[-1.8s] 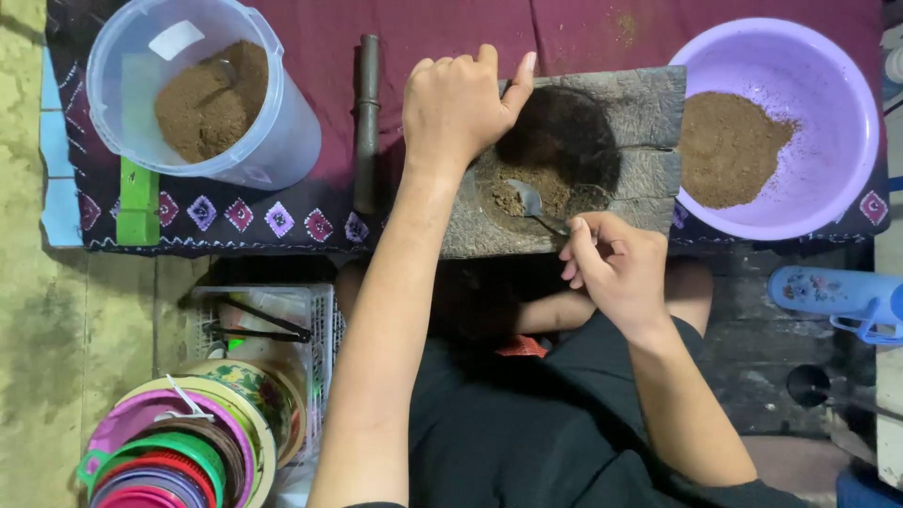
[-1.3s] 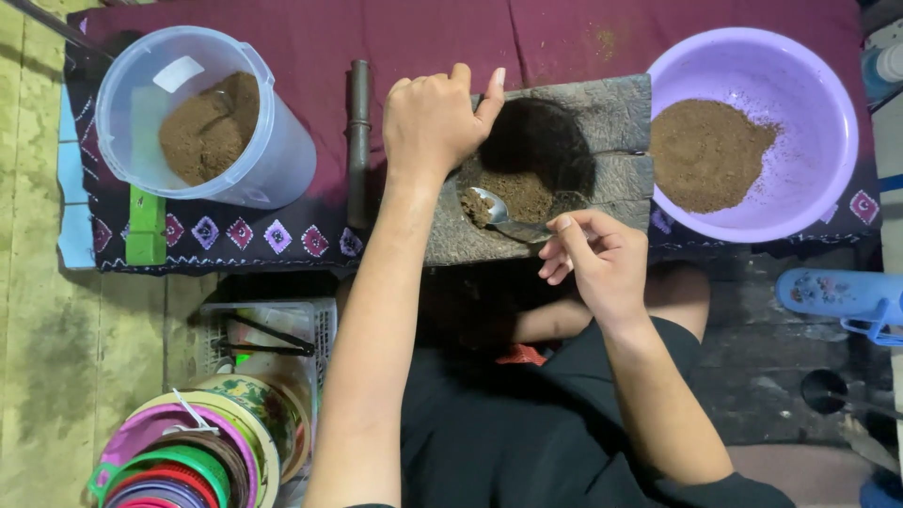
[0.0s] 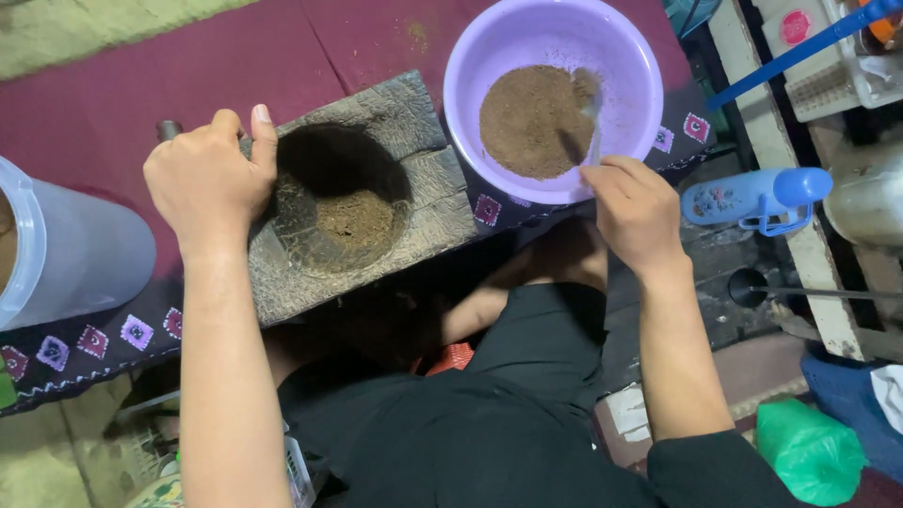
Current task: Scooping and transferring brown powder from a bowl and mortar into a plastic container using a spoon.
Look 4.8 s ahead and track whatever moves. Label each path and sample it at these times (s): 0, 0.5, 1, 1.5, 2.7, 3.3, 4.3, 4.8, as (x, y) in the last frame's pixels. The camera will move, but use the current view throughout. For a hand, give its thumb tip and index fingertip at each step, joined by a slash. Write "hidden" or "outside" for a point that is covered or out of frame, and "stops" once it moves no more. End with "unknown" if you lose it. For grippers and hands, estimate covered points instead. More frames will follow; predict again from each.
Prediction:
metal spoon: (595, 130) (572, 128) (538, 143) (535, 156) (547, 165) (573, 148) (594, 116) (561, 135)
right hand: (609, 169)/(585, 172) (606, 160)/(583, 154) (559, 167)/(546, 162) (553, 177)/(540, 171) (585, 195)/(553, 177) (597, 173)/(576, 165) (626, 143)/(598, 134) (601, 161)/(570, 153)

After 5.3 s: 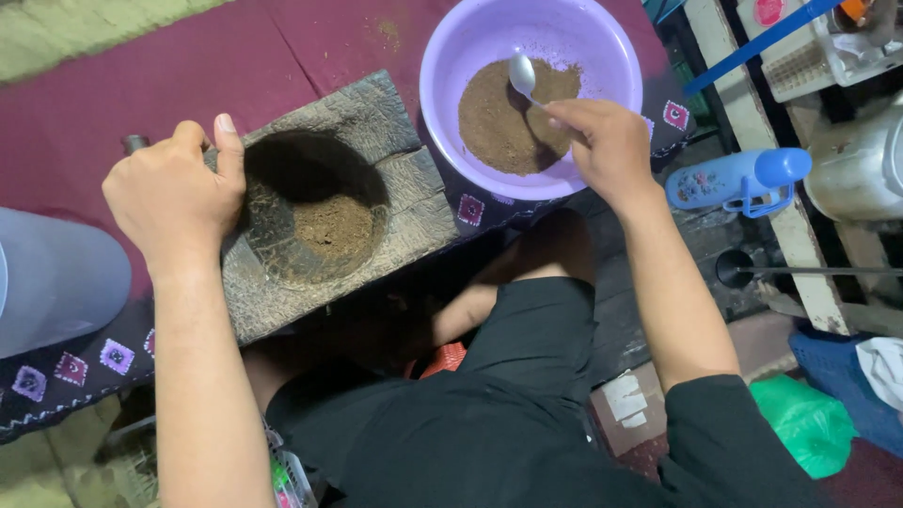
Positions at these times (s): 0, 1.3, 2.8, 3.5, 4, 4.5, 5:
metal spoon: (535, 102) (517, 132) (296, 223) (296, 231) (294, 202) (293, 203) (311, 186)
left hand: (217, 120)/(197, 171) (217, 118)/(199, 168) (220, 112)/(203, 154) (222, 113)/(206, 155) (218, 115)/(204, 152) (218, 118)/(204, 158) (221, 120)/(207, 162)
right hand: (573, 126)/(548, 110) (547, 146)/(531, 137) (318, 217)/(303, 204) (316, 240)/(308, 237) (334, 219)/(312, 210) (335, 216)/(309, 204) (343, 193)/(329, 185)

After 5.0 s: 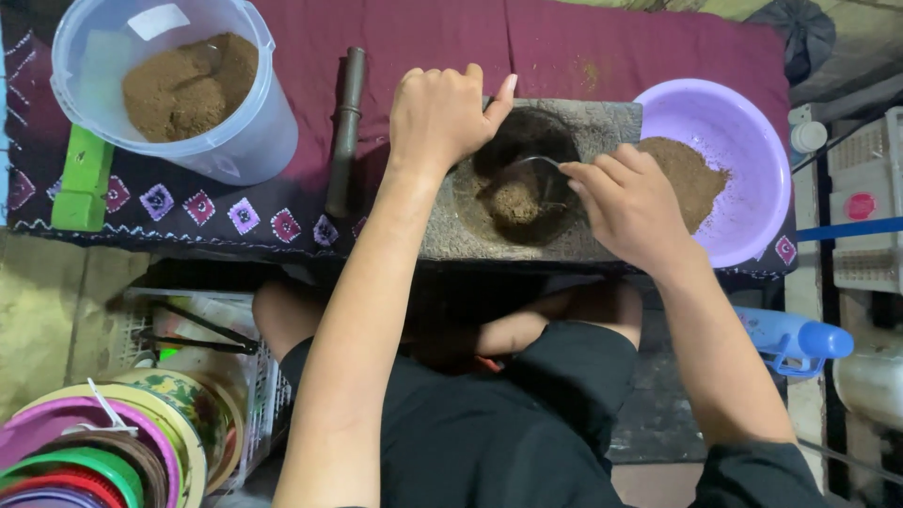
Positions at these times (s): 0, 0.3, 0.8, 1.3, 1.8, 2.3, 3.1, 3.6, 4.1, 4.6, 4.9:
metal spoon: (550, 162) (529, 193) (555, 194) (526, 212) (520, 227) (532, 219) (724, 188) (694, 210) (691, 205) (679, 211) (733, 168)
right hand: (574, 179)/(566, 168) (557, 207)/(550, 196) (590, 212)/(584, 208) (559, 216)/(561, 227) (554, 225)/(549, 234) (562, 204)/(556, 218) (740, 218)/(742, 199) (702, 231)/(692, 222) (697, 226)/(690, 223) (687, 228)/(680, 227) (752, 192)/(748, 174)

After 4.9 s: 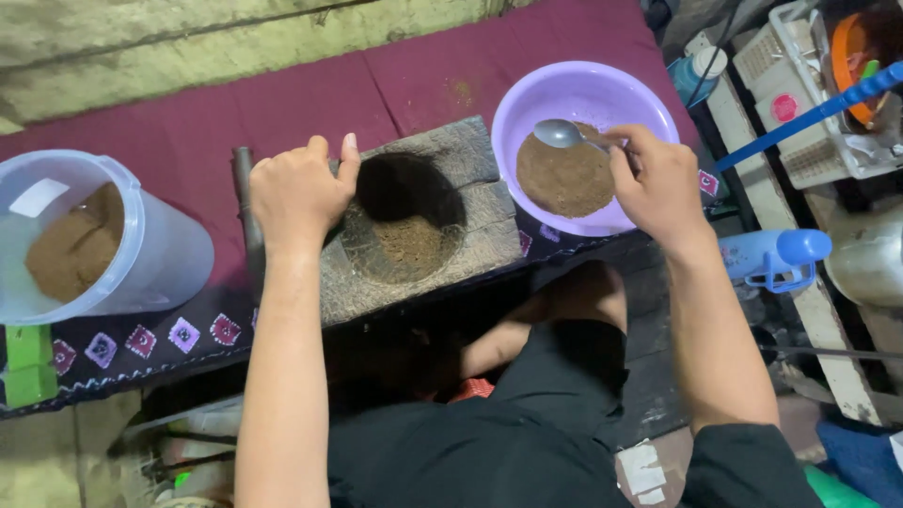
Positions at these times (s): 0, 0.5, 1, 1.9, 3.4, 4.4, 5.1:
metal spoon: (590, 140) (469, 167) (345, 176) (419, 219) (407, 247) (417, 246) (441, 234)
left hand: (354, 146)/(319, 169) (353, 140)/(324, 160) (351, 131)/(320, 156) (346, 129)/(318, 158) (347, 133)/(317, 150) (346, 138)/(319, 165) (345, 141)/(319, 171)
right hand: (615, 155)/(604, 140) (466, 183)/(455, 177) (351, 177)/(361, 173) (417, 182)/(414, 192) (384, 220)/(386, 212) (408, 220)/(395, 225) (437, 209)/(432, 205)

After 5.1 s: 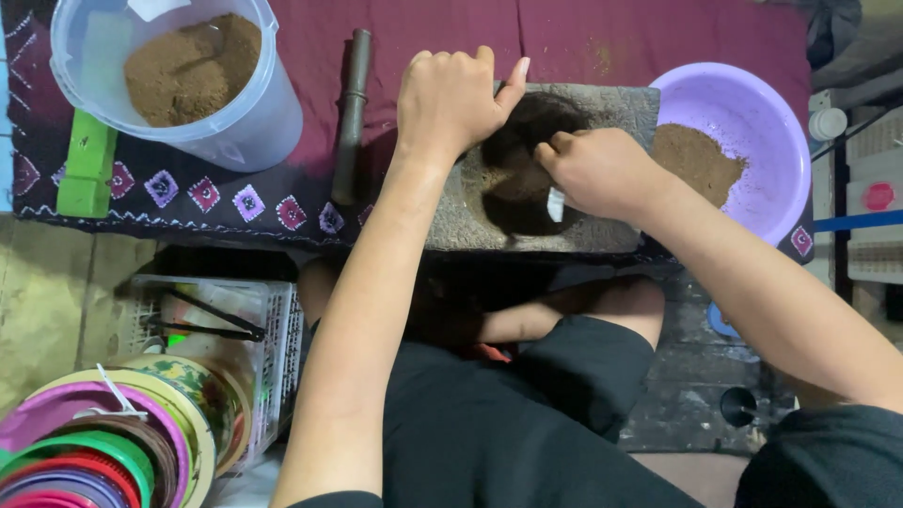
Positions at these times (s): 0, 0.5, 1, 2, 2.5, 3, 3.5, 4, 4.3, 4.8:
metal spoon: (556, 198) (492, 199) (532, 191) (529, 183) (564, 198) (563, 188) (553, 167) (555, 176) (547, 193) (525, 205)
left hand: (524, 63)/(471, 86) (525, 63)/(471, 88) (525, 61)/(471, 86) (530, 87)/(478, 84) (530, 95)/(479, 90) (533, 84)/(482, 83) (528, 71)/(481, 73) stops
right hand: (564, 170)/(560, 164) (512, 198)/(524, 197) (522, 162)/(511, 137) (541, 196)/(530, 189) (583, 210)/(576, 205) (574, 212)/(576, 207) (592, 185)/(589, 187) (585, 193)/(585, 196) (573, 207)/(592, 220) (555, 216)/(560, 218)

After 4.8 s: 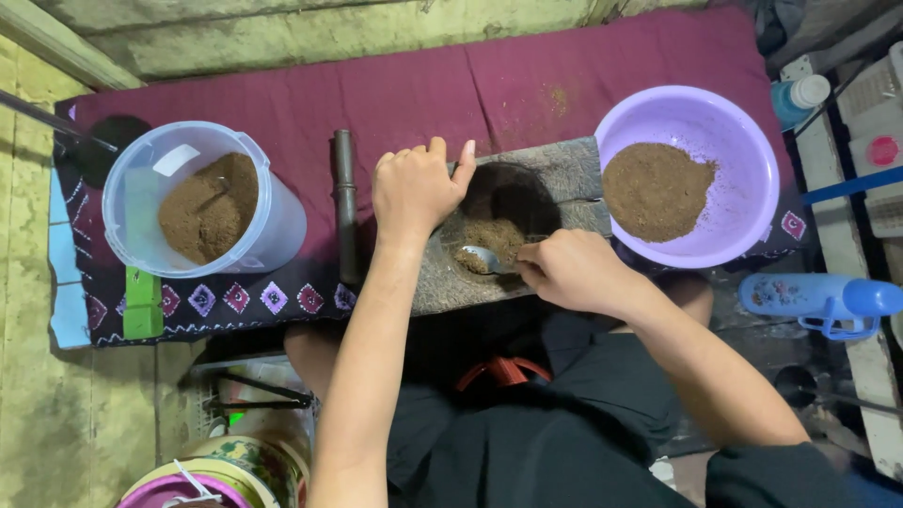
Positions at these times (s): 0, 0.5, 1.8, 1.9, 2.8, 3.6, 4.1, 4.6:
metal spoon: (501, 264) (519, 249) (666, 216) (675, 212) (670, 221) (692, 223) (512, 214) (503, 189)
left hand: (474, 152)/(438, 163) (474, 157)/(437, 170) (472, 159)/(441, 184) (472, 160)/(441, 183) (475, 159)/(442, 181) (469, 150)/(435, 169) (472, 147)/(437, 156) (470, 146)/(438, 156)
right hand: (527, 270)/(535, 268) (543, 257)/(538, 247) (683, 230)/(675, 231) (695, 234)/(682, 232) (697, 235)/(693, 230) (733, 244)/(733, 242) (521, 223)/(521, 211) (514, 199)/(507, 190)

